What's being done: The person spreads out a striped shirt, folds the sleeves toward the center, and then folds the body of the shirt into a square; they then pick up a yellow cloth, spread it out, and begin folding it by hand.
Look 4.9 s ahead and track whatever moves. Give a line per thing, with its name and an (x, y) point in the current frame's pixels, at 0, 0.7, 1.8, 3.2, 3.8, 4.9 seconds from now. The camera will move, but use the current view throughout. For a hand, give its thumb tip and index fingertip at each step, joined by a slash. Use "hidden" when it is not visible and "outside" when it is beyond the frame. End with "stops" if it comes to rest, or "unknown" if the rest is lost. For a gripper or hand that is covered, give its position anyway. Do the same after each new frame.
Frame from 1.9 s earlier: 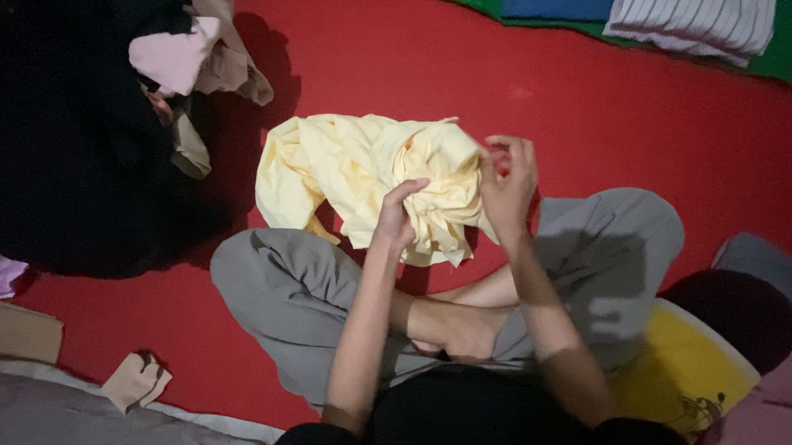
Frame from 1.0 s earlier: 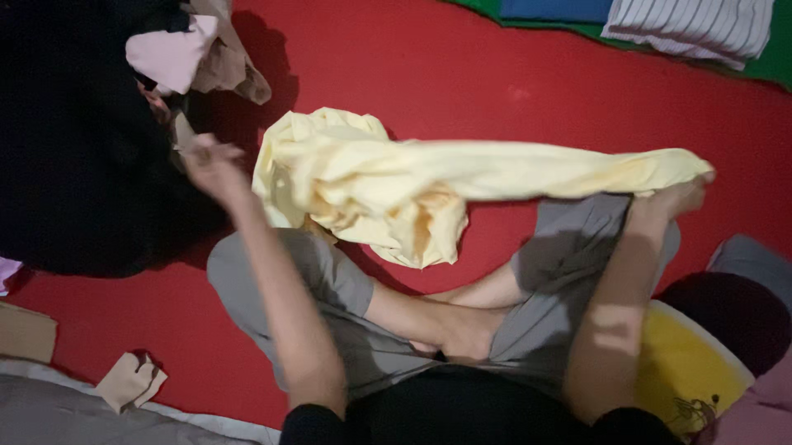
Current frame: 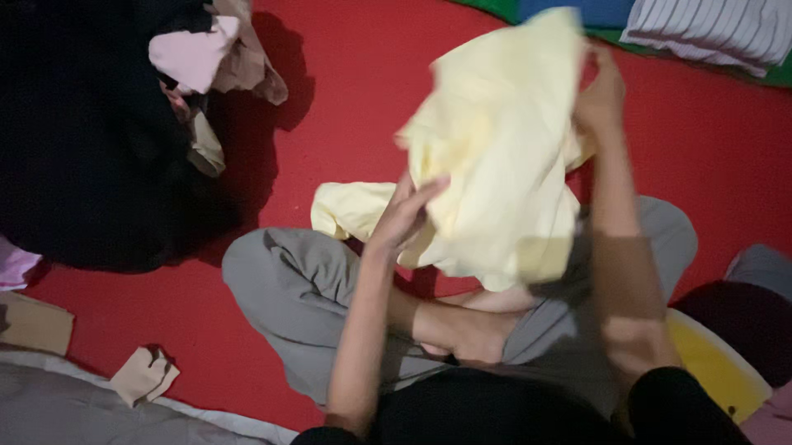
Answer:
pale yellow button-up shirt: (489, 155) (521, 158) (481, 178) (482, 165) (493, 165) (499, 160)
left hand: (441, 184)/(444, 156) (439, 215)/(412, 188) (336, 130)/(352, 126) (394, 161)/(376, 160) (406, 166)/(391, 167) (445, 172)/(442, 167)
right hand: (571, 67)/(589, 41) (631, 144)/(593, 126) (611, 95)/(613, 57) (554, 133)/(578, 119) (503, 163)/(511, 156) (515, 191)/(529, 168)

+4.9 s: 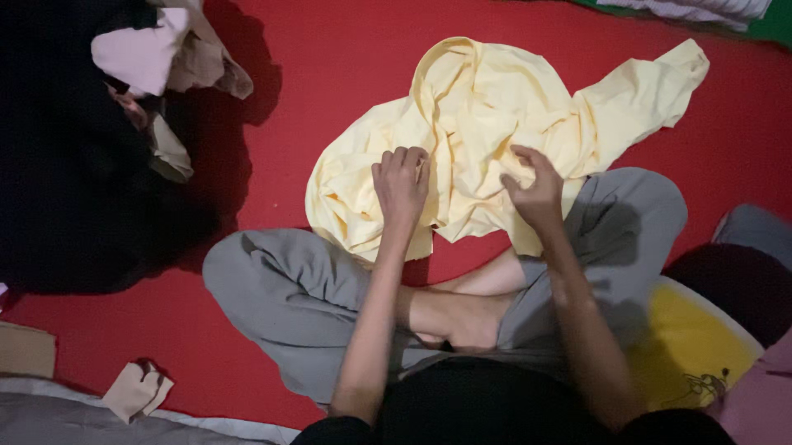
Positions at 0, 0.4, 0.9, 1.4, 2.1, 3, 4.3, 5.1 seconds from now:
pale yellow button-up shirt: (480, 146) (476, 139) (477, 134) (473, 132) (472, 131) (473, 128) (478, 129) (474, 121)
left hand: (426, 163)/(422, 158) (416, 174)/(408, 154) (406, 148)/(395, 149) (392, 151)/(387, 141) (421, 162)/(412, 151) (424, 165)/(419, 154) (434, 159)/(431, 152) (408, 162)/(405, 149)
right hand: (499, 176)/(512, 152) (476, 155)/(494, 163) (473, 153)/(476, 145) (457, 151)/(452, 151) (434, 158)/(438, 156) (437, 151)/(440, 150) (457, 137)/(456, 155) (435, 147)/(445, 138)

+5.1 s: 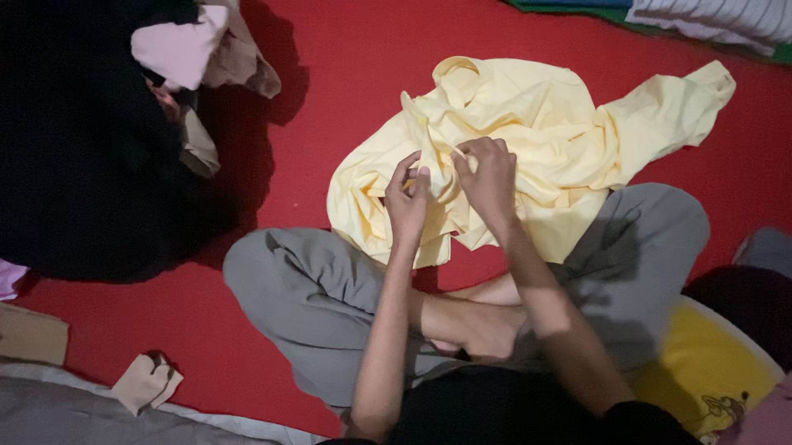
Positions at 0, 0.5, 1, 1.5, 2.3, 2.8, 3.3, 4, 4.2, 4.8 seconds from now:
pale yellow button-up shirt: (493, 133) (487, 138) (491, 139) (495, 145) (495, 150) (497, 151) (498, 152) (498, 145) (495, 148) (483, 156)
left hand: (425, 171)/(423, 158) (436, 163)/(432, 158) (437, 167)/(435, 162) (441, 177)/(443, 168) (463, 188)/(458, 174) (465, 184)/(457, 172) (469, 192)/(459, 174) (443, 174)/(444, 167) (440, 171)/(444, 174) (448, 169)/(434, 163)
right hand: (453, 157)/(462, 148) (455, 157)/(458, 163) (456, 158)/(461, 161) (464, 166)/(466, 173) (470, 175)/(462, 178) (474, 175)/(470, 176) (474, 172)/(470, 178) (463, 167)/(465, 171) (455, 172)/(458, 175) (484, 106)/(472, 103)

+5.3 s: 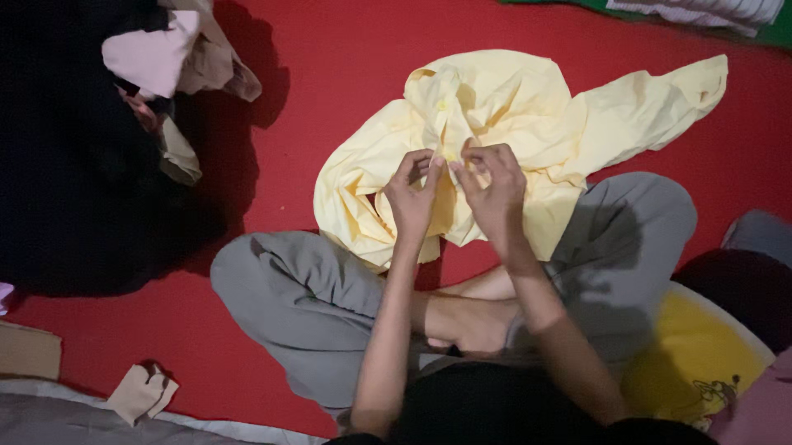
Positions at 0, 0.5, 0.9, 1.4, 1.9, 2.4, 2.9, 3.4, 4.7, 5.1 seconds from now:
left hand: (439, 158)/(433, 153) (440, 164)/(436, 159) (435, 172)/(432, 163) (444, 182)/(441, 177) (456, 176)/(451, 165) (456, 178)/(449, 170) (445, 174)/(446, 166) (463, 170)/(436, 141) (427, 170)/(424, 165) (435, 174)/(430, 164)
right hand: (460, 161)/(472, 149) (455, 164)/(459, 164) (454, 162)/(463, 164) (452, 179)/(456, 176) (467, 164)/(468, 167) (463, 165)/(460, 174) (460, 168)/(460, 175) (485, 86)/(476, 102) (445, 169)/(458, 165) (449, 171)/(451, 164)

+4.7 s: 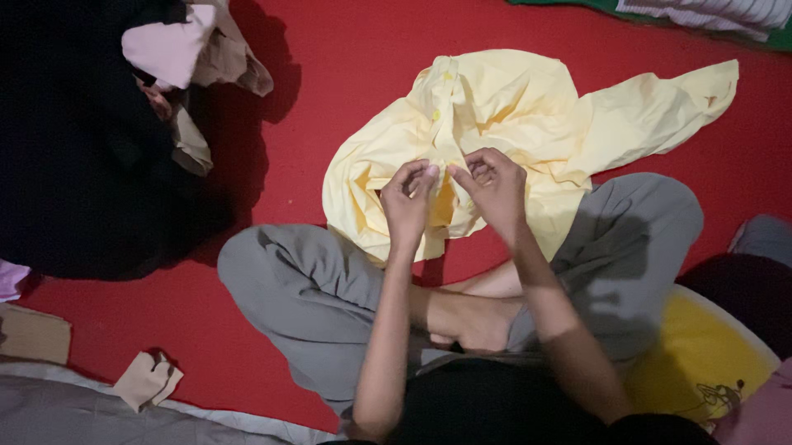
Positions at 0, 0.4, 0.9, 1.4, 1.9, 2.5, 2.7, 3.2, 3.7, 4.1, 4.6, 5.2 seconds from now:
left hand: (433, 169)/(430, 164) (442, 173)/(437, 164) (440, 176)/(437, 165) (448, 178)/(445, 170) (455, 181)/(449, 170) (448, 173)/(446, 167) (459, 182)/(442, 170) (445, 179)/(441, 163) (439, 178)/(434, 164) (443, 177)/(439, 164) (439, 187)/(439, 176) (454, 197)/(449, 187)
right hand: (452, 168)/(465, 165) (455, 170)/(458, 164) (457, 169)/(461, 168) (459, 174)/(463, 169) (463, 174)/(463, 172) (468, 160)/(462, 170) (486, 137)/(473, 143) (460, 178)/(461, 172) (460, 173)/(465, 173) (459, 173)/(464, 171) (458, 183)/(464, 177) (463, 193)/(466, 187)

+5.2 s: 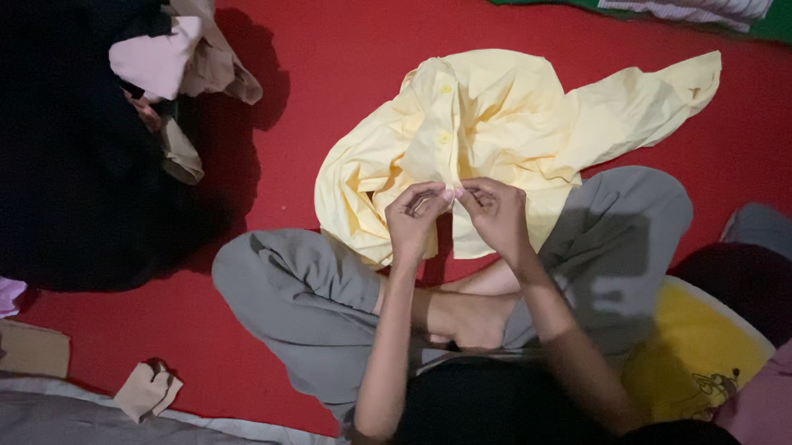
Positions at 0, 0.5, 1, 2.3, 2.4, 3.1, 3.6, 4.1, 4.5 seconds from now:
pale yellow button-up shirt: (474, 145) (475, 142) (473, 142) (449, 105) (430, 80) (426, 100) (433, 97) (463, 111) (449, 109)
left hand: (448, 196)/(443, 186) (464, 192)/(444, 179) (455, 194)/(448, 177) (300, 147)/(307, 145) (264, 149)/(271, 140) (285, 142)/(274, 122) (294, 152)/(271, 135) (340, 184)/(343, 189) (380, 184)/(355, 181)
right hand: (457, 191)/(460, 185) (472, 178)/(468, 181) (462, 182)/(456, 193) (540, 86)/(528, 86) (543, 29)/(533, 26) (522, 95)/(503, 101) (571, 65)/(551, 71) (613, 115)/(612, 105) (471, 128)/(489, 103)

